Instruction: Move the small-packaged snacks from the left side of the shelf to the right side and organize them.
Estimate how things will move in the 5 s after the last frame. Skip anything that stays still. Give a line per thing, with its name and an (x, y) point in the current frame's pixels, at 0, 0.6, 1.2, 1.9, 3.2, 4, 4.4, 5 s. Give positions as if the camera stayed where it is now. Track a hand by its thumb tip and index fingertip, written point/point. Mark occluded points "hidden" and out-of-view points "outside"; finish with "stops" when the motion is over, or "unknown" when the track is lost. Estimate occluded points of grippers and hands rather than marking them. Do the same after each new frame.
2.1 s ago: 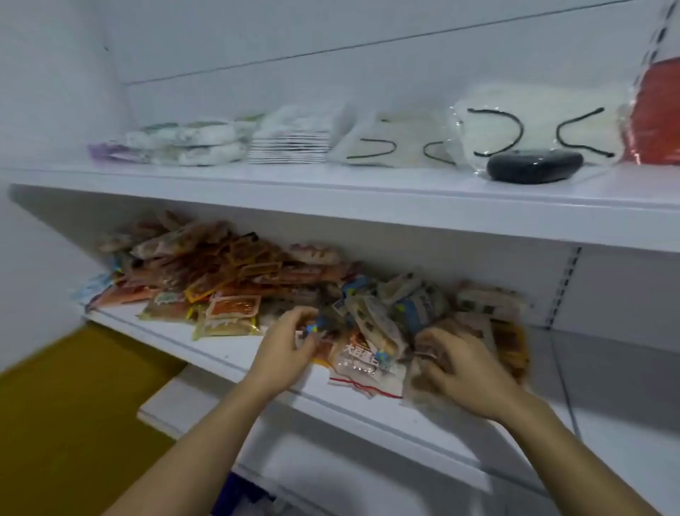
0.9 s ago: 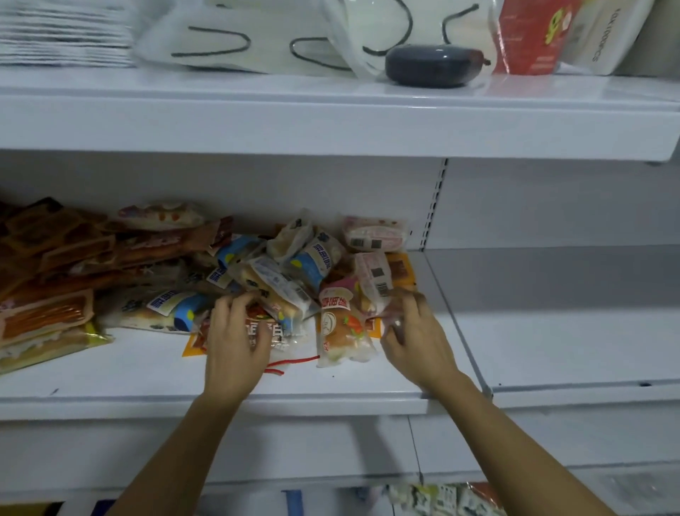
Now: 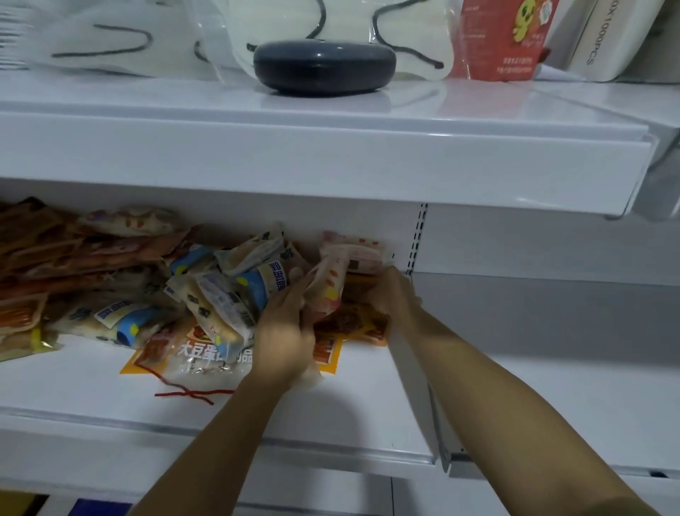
bunch of small orange snack packets: (361, 293) (428, 307) (319, 327) (329, 346) (368, 337) (320, 345) (325, 347) (333, 327)
pink-white wrapped cake with barcode: (326, 283) (340, 301) (340, 291) (340, 291) (340, 291) (340, 291) (340, 291) (350, 288)
left hand: (308, 304)/(306, 278) (322, 330)/(325, 297) (314, 315)/(314, 296) (323, 336)/(329, 318) (373, 330)/(367, 313) (320, 329)/(320, 312) (321, 327)/(321, 313) (321, 297)/(339, 299)
right hand: (354, 292)/(372, 283) (436, 306)/(430, 298) (365, 310)/(374, 325) (373, 313)/(375, 300) (389, 340)/(403, 316) (352, 276)/(352, 262) (391, 288)/(396, 282) (348, 332)/(341, 317)

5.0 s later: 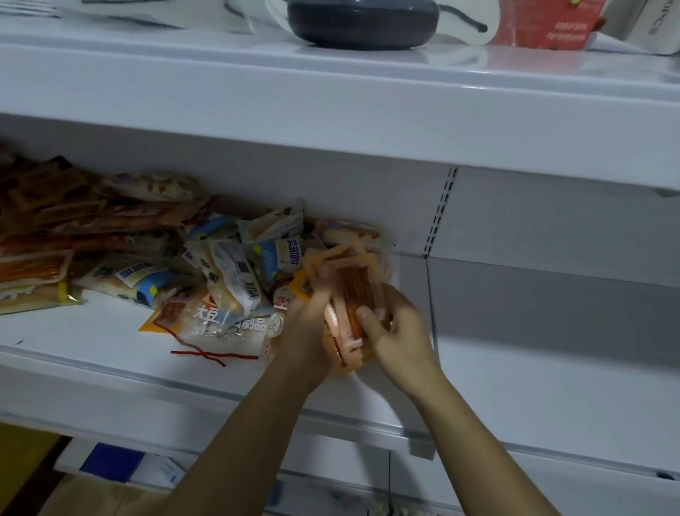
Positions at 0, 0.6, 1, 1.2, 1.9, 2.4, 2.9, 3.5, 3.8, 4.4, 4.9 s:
bunch of small orange snack packets: (345, 303) (263, 321) (265, 323) (262, 325) (270, 320) (274, 316) (394, 305) (527, 349) outside outside outside
pink-white wrapped cake with barcode: (365, 267) (372, 266) (402, 263) stops
left hand: (335, 272)/(353, 276) (273, 303)/(283, 288) (273, 304)/(280, 295) (270, 305)/(283, 293) (278, 302)/(283, 290) (284, 294)/(289, 288) (366, 274)/(389, 292) (527, 322)/(516, 305) outside outside outside
right hand: (360, 309)/(354, 294) (339, 307)/(337, 304) (303, 323)/(315, 281) (299, 309)/(310, 273) (298, 278)/(299, 235) (348, 250)/(361, 234) (406, 284)/(419, 273) (529, 344)/(545, 315) outside outside outside

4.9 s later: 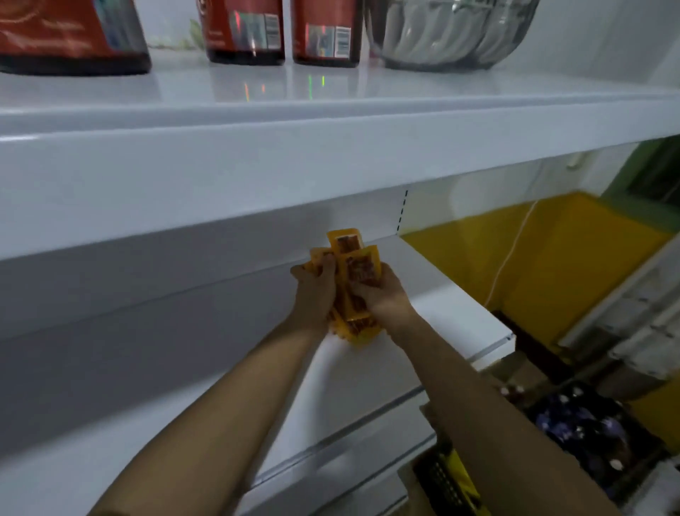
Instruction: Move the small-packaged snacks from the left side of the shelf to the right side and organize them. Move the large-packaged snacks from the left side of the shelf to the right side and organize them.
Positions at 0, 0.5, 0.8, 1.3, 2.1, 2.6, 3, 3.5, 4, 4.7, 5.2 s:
left hand: (328, 259)/(318, 272) (312, 260)/(300, 278) (314, 274)/(293, 284) (268, 314)/(242, 307) unknown
right hand: (344, 284)/(347, 277) (360, 266)/(357, 250) (382, 257)/(367, 253) (347, 284)/(328, 271) unknown

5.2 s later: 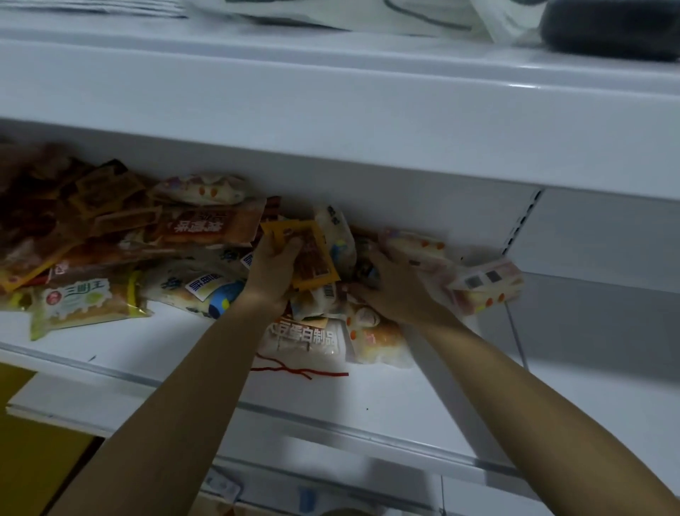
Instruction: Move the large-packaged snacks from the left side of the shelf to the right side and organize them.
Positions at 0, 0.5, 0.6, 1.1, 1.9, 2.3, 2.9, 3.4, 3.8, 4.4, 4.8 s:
stack of small orange spicy strip packets: (303, 254) (316, 268) (315, 267) (302, 282) (311, 295) (308, 294) (316, 281) (314, 288) stops
pink-label wrapped bun: (374, 330) (374, 330) (374, 330) (374, 330) (451, 367) stops
blue-white wrapped bread: (367, 266) (372, 268) (373, 268) (447, 298) (504, 297) stops
blue-white wrapped bread: (336, 238) (336, 238) (359, 240) (406, 250) (439, 244) stops
clear wrapped bread with barcode: (317, 301) (317, 301) (317, 301) (317, 301) (394, 298) (397, 305) stops
left hand: (297, 240)/(301, 228) (316, 255)/(313, 247) (313, 255)/(310, 245) (308, 268)/(303, 254) (314, 280)/(301, 259) (313, 276)/(299, 254) (302, 256)/(314, 250) (307, 282)/(301, 257) stops
right hand: (346, 280)/(355, 254) (396, 265)/(404, 267) (365, 246)/(379, 237) (418, 266)/(423, 234) (402, 310)/(391, 270) (376, 296)/(369, 268) (326, 297)/(322, 259) (352, 247)/(340, 232) (355, 231)/(348, 218) (380, 232)/(360, 213) (383, 222)/(355, 187)

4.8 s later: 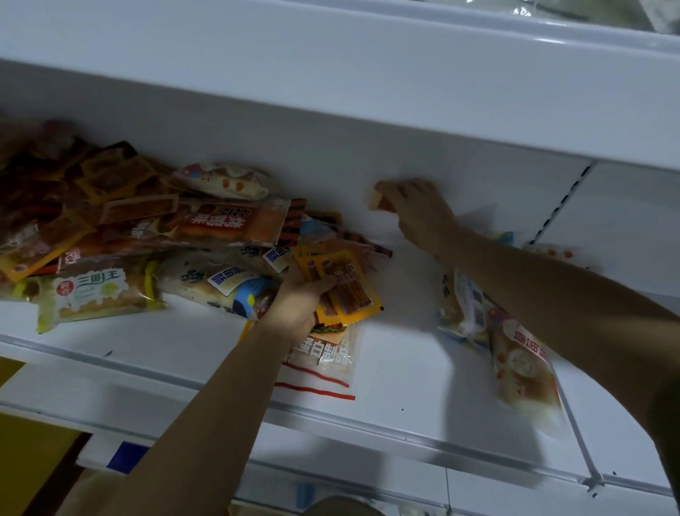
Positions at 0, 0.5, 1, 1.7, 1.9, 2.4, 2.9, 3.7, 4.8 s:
stack of small orange spicy strip packets: (340, 285) (326, 268) (317, 288) (327, 284) (327, 285) (328, 282) (401, 286) outside outside
left hand: (333, 280)/(322, 250) (332, 264)/(321, 239) (320, 292)/(306, 257) (330, 285)/(315, 252) (329, 283)/(314, 253) (327, 280)/(309, 250) (401, 284)/(403, 260) outside outside
right hand: (409, 219)/(384, 183) (340, 236)/(327, 230) (326, 218)/(337, 221) (395, 206)/(385, 201) (397, 212)/(393, 211) (378, 241)/(374, 237) (432, 300)/(440, 277) outside outside

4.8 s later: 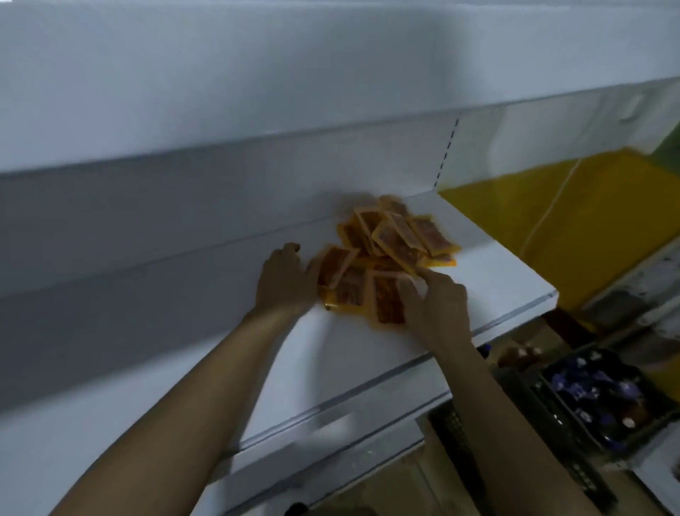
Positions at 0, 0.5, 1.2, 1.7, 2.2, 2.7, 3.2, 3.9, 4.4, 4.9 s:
stack of small orange spicy strip packets: (361, 287) (336, 276) (336, 276) (336, 276) (336, 276) (336, 276) (336, 276) (336, 276) hidden hidden
left hand: (317, 257)/(297, 249) outside unknown
right hand: (407, 277)/(411, 274) (138, 386)/(122, 377) unknown

